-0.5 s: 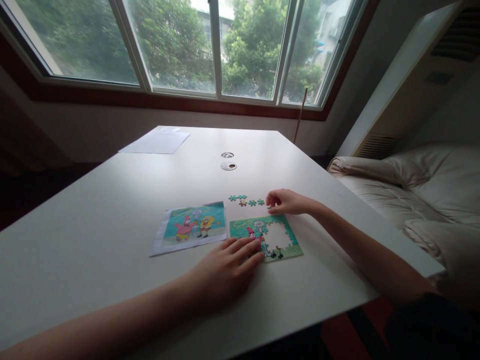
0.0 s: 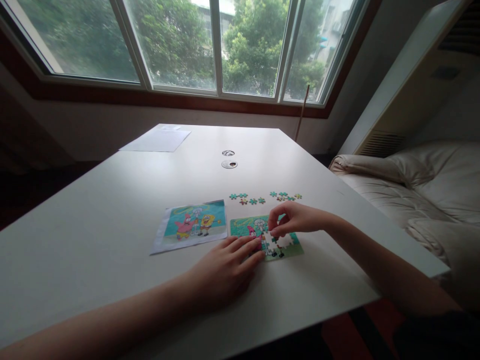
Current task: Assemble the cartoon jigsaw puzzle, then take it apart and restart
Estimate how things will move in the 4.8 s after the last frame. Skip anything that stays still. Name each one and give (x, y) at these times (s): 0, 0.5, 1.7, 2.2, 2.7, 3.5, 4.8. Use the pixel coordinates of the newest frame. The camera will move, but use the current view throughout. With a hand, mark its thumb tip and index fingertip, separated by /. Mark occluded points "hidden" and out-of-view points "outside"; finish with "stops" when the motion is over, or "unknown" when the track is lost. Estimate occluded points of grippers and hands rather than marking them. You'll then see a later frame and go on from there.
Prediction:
right hand: (274, 236)/(272, 234) (272, 242)/(269, 239) (271, 239)/(272, 236) (285, 199)/(284, 200) (302, 191)/(302, 192) (301, 194)/(299, 194) (296, 209)/(292, 203)

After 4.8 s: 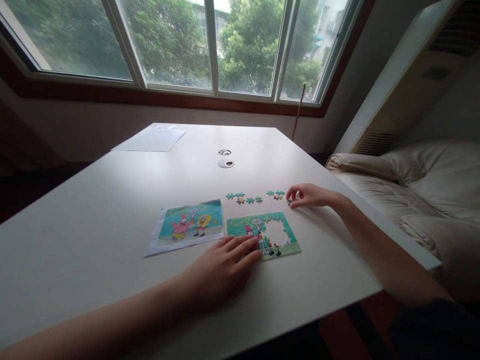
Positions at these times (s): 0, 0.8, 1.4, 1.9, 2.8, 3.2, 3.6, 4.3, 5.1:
multicolored puzzle piece: (289, 203) (280, 240) (277, 242) (277, 241) (277, 241) (277, 241) (277, 241) hidden hidden
teal puzzle piece: (258, 199) (258, 199) (258, 199) (258, 199) (262, 202) (262, 203) (263, 203) (266, 221) (264, 231)
right hand: (293, 207)/(289, 202) (283, 247)/(281, 240) (279, 245)/(276, 233) (281, 215)/(283, 214) (266, 203)/(261, 201) (266, 203)/(267, 200) (267, 203)/(262, 198) (269, 224)/(269, 219) (264, 235)/(265, 232)

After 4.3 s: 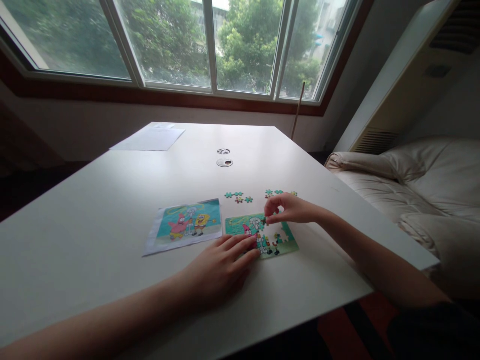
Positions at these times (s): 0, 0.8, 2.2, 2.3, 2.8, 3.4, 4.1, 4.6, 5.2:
teal puzzle piece: (264, 220) (262, 230) (262, 230) (262, 230) hidden hidden hidden hidden hidden
teal and orange puzzle piece: (269, 197) (269, 197) (269, 197) (268, 197) (270, 202) (271, 204) (271, 222) (268, 230) (268, 232)
right hand: (268, 223)/(267, 218) (263, 234)/(263, 231) (274, 197)/(271, 195) (273, 197)/(270, 197) (273, 200)/(271, 197) (270, 208)/(270, 199) (272, 222)/(271, 219) (269, 233)/(268, 227) (278, 211)/(281, 210)

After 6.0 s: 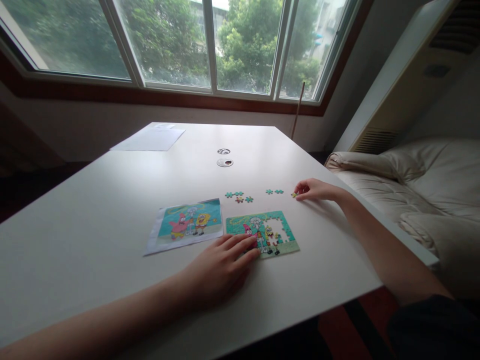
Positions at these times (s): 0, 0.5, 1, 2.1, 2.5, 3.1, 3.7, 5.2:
yellow puzzle piece: (294, 195) (278, 223) (273, 229) (273, 232) (273, 232) (273, 232) hidden hidden
red and yellow puzzle piece: (239, 201) (239, 201) (239, 201) (239, 201) (240, 201) (249, 207) (265, 233) (272, 238)
left hand: (247, 267)/(262, 255) (247, 267)/(261, 255) (247, 269)/(261, 255) (234, 200)/(235, 202) (239, 202)/(238, 203) (246, 210)/(245, 209) (260, 235)/(263, 234) (261, 248)/(273, 245)
right hand: (297, 200)/(297, 195) (283, 226)/(277, 222) (277, 231)/(274, 228) (277, 223)/(276, 224) (279, 217)/(278, 217) (283, 215)/(282, 216) (270, 236)/(274, 237) (274, 239)/(281, 233)

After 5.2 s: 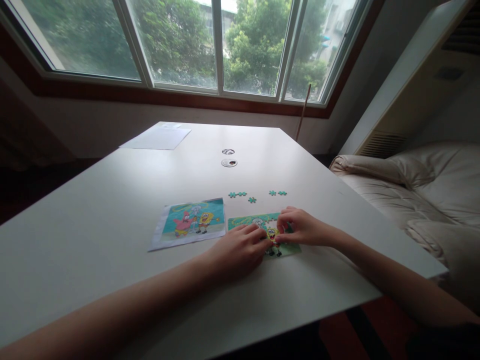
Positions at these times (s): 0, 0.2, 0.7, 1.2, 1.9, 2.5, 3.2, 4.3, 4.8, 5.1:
teal puzzle piece: (252, 200) (252, 200) (253, 200) (254, 201) (275, 212) (286, 235) (284, 236) (273, 221) (284, 234) (286, 236)
left hand: (263, 249)/(275, 247) (263, 249)/(275, 248) (251, 199)/(252, 199) (256, 203)/(256, 201) (278, 217)/(274, 215) (277, 271)/(284, 257) (279, 272)/(286, 251) (268, 221)/(268, 226) (273, 240)/(275, 239) (276, 268)/(283, 251)
right hand: (276, 241)/(283, 235) (276, 241)/(283, 236) (282, 222)/(287, 222) (281, 221)/(286, 222) (277, 216)/(278, 216) (291, 237)/(293, 238) (289, 238)/(294, 238) (277, 225)/(279, 225) (288, 236)/(289, 235) (291, 239)/(296, 239)

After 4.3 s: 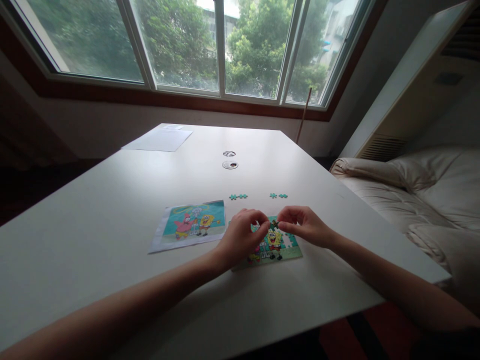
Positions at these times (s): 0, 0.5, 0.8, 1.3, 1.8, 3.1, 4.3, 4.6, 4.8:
teal puzzle piece: (275, 224) (285, 238) (287, 239) (285, 238) (287, 240) (282, 238) hidden hidden hidden
teal puzzle piece: (283, 196) (283, 196) (283, 196) (283, 196) (283, 196) (283, 196) (292, 205) (293, 208) (293, 210)
left hand: (268, 224)/(269, 229) (274, 243)/(275, 243) (277, 272)/(284, 254) (278, 272)/(284, 253) (277, 270)/(283, 252) (290, 275)/(284, 246) (298, 288)/(290, 251) (298, 289)/(293, 255) (299, 289)/(294, 256)
right hand: (278, 228)/(279, 228) (289, 240)/(290, 238) (292, 243)/(297, 243) (290, 242)/(296, 241) (293, 242)/(300, 239) (286, 241)/(291, 237) (295, 208)/(295, 206) (293, 211)/(295, 208) (292, 214)/(295, 211)

